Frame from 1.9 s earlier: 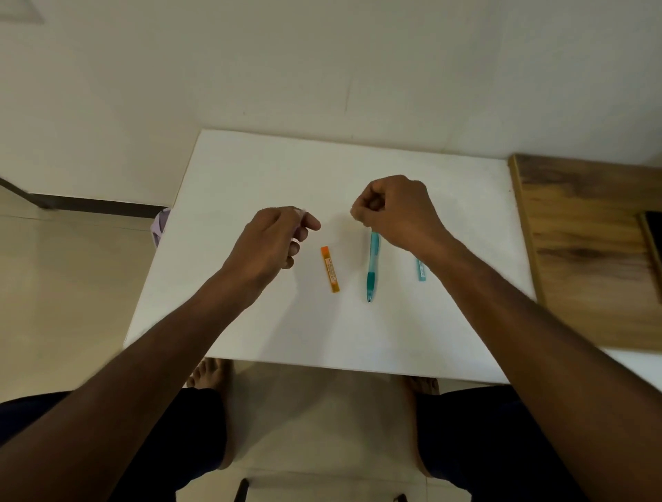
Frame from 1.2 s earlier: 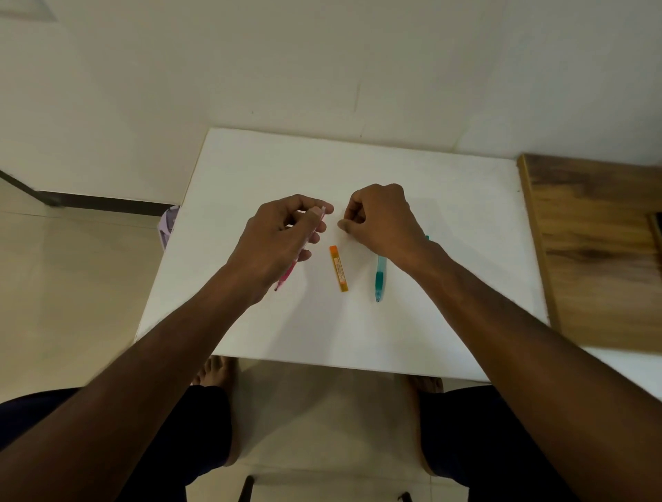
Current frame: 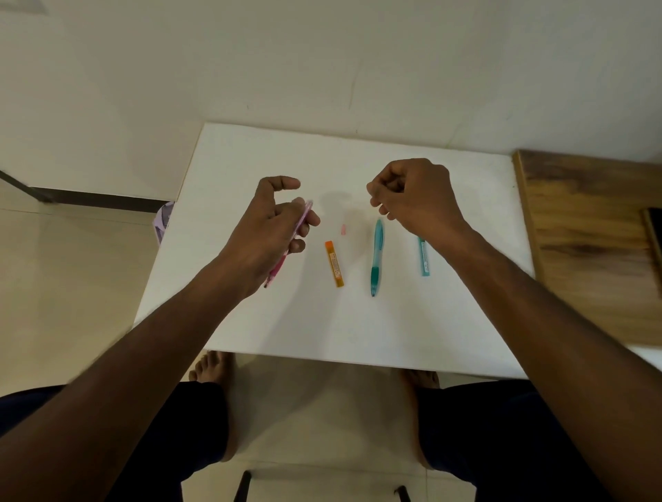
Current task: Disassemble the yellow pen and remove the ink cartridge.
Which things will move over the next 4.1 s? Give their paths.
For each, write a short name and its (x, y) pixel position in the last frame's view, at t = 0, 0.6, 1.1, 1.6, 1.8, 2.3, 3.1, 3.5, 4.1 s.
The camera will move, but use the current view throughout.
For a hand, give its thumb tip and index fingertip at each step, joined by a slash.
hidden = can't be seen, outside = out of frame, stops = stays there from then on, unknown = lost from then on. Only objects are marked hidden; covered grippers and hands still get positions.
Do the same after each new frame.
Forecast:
pink mechanical pencil: (289, 244) (287, 239) (280, 239) (279, 233) (279, 235) (282, 235) (272, 230) (272, 230) (313, 258)
yellow lead case: (335, 266) (335, 266) (340, 266) (323, 219) (319, 224) (322, 235) (327, 237) (329, 234) (360, 208)
orange lead case cap: (329, 245) (329, 245) (327, 244) (326, 194) (320, 198) (326, 204) (336, 259) (341, 254) (341, 254)
left hand: (303, 199)/(301, 188) (301, 193)/(310, 193) (302, 199)/(310, 207) (315, 201)/(319, 206) (317, 203)/(319, 212) (324, 211)/(326, 224) (316, 203)/(316, 206) (315, 205)/(311, 210) (321, 222)/(317, 227)
right hand: (372, 185)/(376, 191) (318, 251)/(340, 243) (320, 255)/(336, 251) (328, 206)/(331, 205) (321, 210)/(328, 209) (327, 203)/(326, 212) (327, 253)/(335, 247) (336, 201)/(330, 215) (358, 215)/(357, 205)

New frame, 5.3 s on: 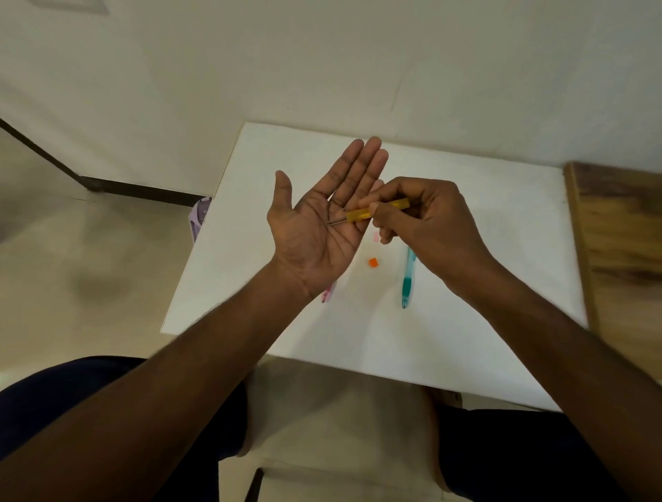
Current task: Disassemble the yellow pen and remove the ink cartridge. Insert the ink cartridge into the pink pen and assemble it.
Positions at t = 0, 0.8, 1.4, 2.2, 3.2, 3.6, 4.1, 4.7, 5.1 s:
pink mechanical pencil: (337, 271) (337, 271) (337, 271) (337, 271) (337, 271) (337, 271) (337, 271) (352, 222) (356, 221)
yellow lead case: (378, 209) (420, 173) (401, 189) (384, 197) (388, 231) (395, 231) stops
thin pencil lead: (341, 220) (380, 168) (373, 179) (364, 175) (366, 215) (368, 226) (384, 204) (403, 171) (402, 172)
left hand: (285, 166)/(365, 155) (352, 167)/(354, 176) (354, 171)/(350, 163) (345, 156)/(334, 144) (351, 189)/(350, 185) (357, 199)/(354, 194) (353, 235)/(324, 230) (364, 213)/(363, 197) (367, 209)/(370, 187)
right hand: (375, 203)/(370, 206) (421, 173)/(408, 166) (401, 187)/(391, 181) (388, 199)/(380, 191) (383, 222)/(395, 224) (363, 220)/(366, 224) (382, 206)/(385, 208) (400, 174)/(398, 179) (401, 170)/(399, 176)

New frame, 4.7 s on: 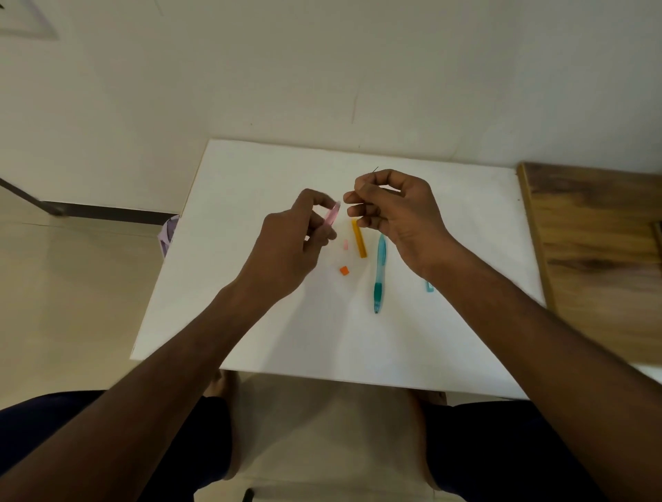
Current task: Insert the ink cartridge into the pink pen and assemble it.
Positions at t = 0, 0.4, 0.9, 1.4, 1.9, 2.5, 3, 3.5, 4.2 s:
pink mechanical pencil: (316, 234) (319, 233) (319, 234) (322, 226) (314, 227) (321, 226) (318, 231) (317, 236) (311, 249)
small pink pencil cap: (345, 245) (345, 245) (345, 245) (345, 245) (347, 220) (348, 185) (342, 194) (343, 206) (317, 205)
thin pencil lead: (363, 181) (363, 182) (354, 191) hidden hidden hidden hidden hidden hidden
left hand: (329, 224)/(327, 208) (331, 220)/(332, 198) (331, 221)/(333, 200) (330, 214)/(328, 189) (319, 209)/(317, 176) (332, 211)/(331, 198) (331, 215)/(333, 202) (331, 220)/(336, 207) (316, 229)/(314, 220)
right hand: (360, 184)/(359, 188) (361, 181)/(360, 186) (359, 188)/(358, 189) (351, 189)/(351, 185) (338, 239)/(342, 232) (361, 180)/(356, 177) (351, 188)/(347, 182) (349, 201)/(345, 195) (346, 224)/(346, 220)

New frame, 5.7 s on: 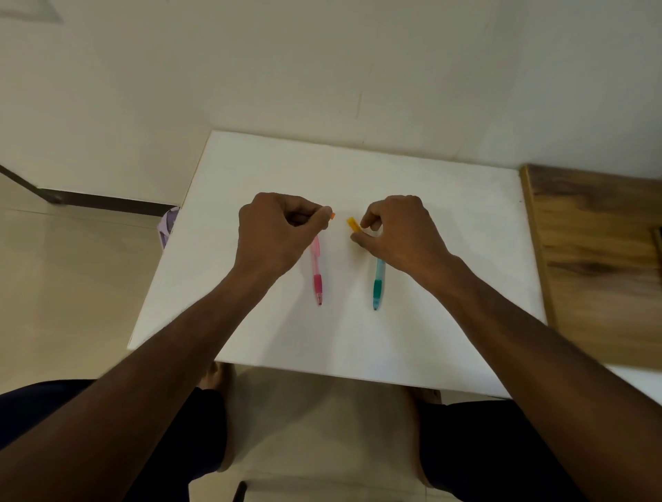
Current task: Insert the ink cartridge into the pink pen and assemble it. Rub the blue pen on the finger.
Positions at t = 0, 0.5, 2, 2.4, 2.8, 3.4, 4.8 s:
pink mechanical pencil: (317, 267) (317, 267) (317, 267) (317, 267) (317, 267) (339, 260) (343, 261)
small pink pencil cap: hidden (314, 227) (314, 227) (314, 227) (314, 227) (346, 222) (352, 224)
yellow lead case: (361, 233) (338, 206) (343, 217) (428, 210) (454, 267) hidden (449, 264)
orange lead case cap: (332, 215) (310, 190) (317, 209) (427, 192) (453, 247) hidden hidden
blue mechanical pencil: (380, 271) (380, 271) (380, 271) (380, 271) (380, 271) (380, 271) (475, 200)
left hand: (327, 206)/(326, 213) (299, 184)/(305, 191) (313, 203)/(314, 212) (359, 208)/(342, 224) (332, 258)/(297, 265) (352, 253)/(330, 261) (332, 264)/(326, 215)
right hand: (350, 231)/(365, 223) (336, 209)/(346, 209) (335, 218)/(341, 212) (421, 207)/(428, 203) (447, 266)/(462, 262) (401, 242)/(415, 248) (512, 143)/(498, 194)

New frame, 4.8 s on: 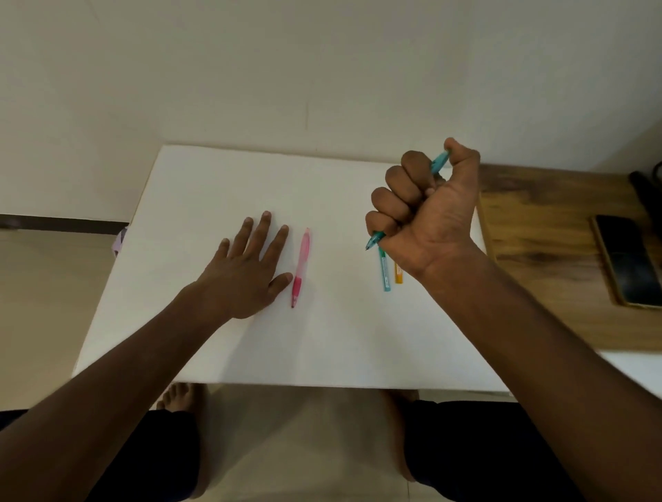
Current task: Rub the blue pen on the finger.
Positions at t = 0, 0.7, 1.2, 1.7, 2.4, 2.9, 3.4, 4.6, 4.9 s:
right hand: (440, 143)/(431, 193) (422, 134)/(409, 206) (417, 140)/(415, 206) (429, 142)/(428, 200) (421, 133)/(422, 186) (416, 135)/(421, 190) (410, 138)/(420, 190) (421, 134)/(429, 186) (435, 127)/(433, 184)

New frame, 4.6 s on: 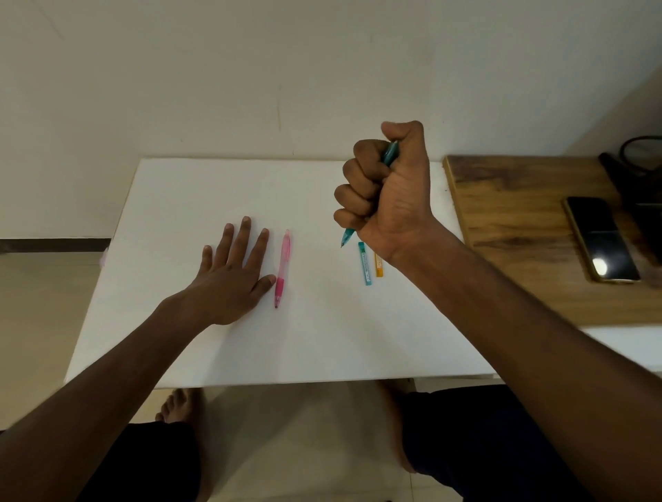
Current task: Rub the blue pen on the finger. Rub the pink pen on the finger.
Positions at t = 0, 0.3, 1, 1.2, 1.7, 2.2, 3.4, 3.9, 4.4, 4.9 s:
pink mechanical pencil: (282, 269) (282, 269) (282, 269) (282, 269) (282, 269) (282, 269) (282, 269) (282, 269) (282, 267) (292, 233)
blue mechanical pencil: (370, 193) (374, 191) (379, 188) (382, 187) (382, 190) (386, 179) (348, 206) (330, 241) stops
left hand: (272, 277)/(261, 230) (271, 277)/(262, 231) (261, 219)/(324, 231) (266, 233)/(344, 240) (265, 234)/(345, 238) (260, 236)/(346, 235) (263, 219)/(308, 239) (298, 270)/(269, 272) (285, 270)/(270, 279) (295, 236)/(285, 244)
right hand: (378, 131)/(389, 179) (391, 123)/(392, 177) (403, 133)/(402, 174) (407, 136)/(403, 177) (410, 144)/(403, 179) (414, 129)/(409, 168) (353, 178)/(344, 180) (312, 225)/(336, 223) (311, 219)/(343, 221) (290, 181)/(276, 205)

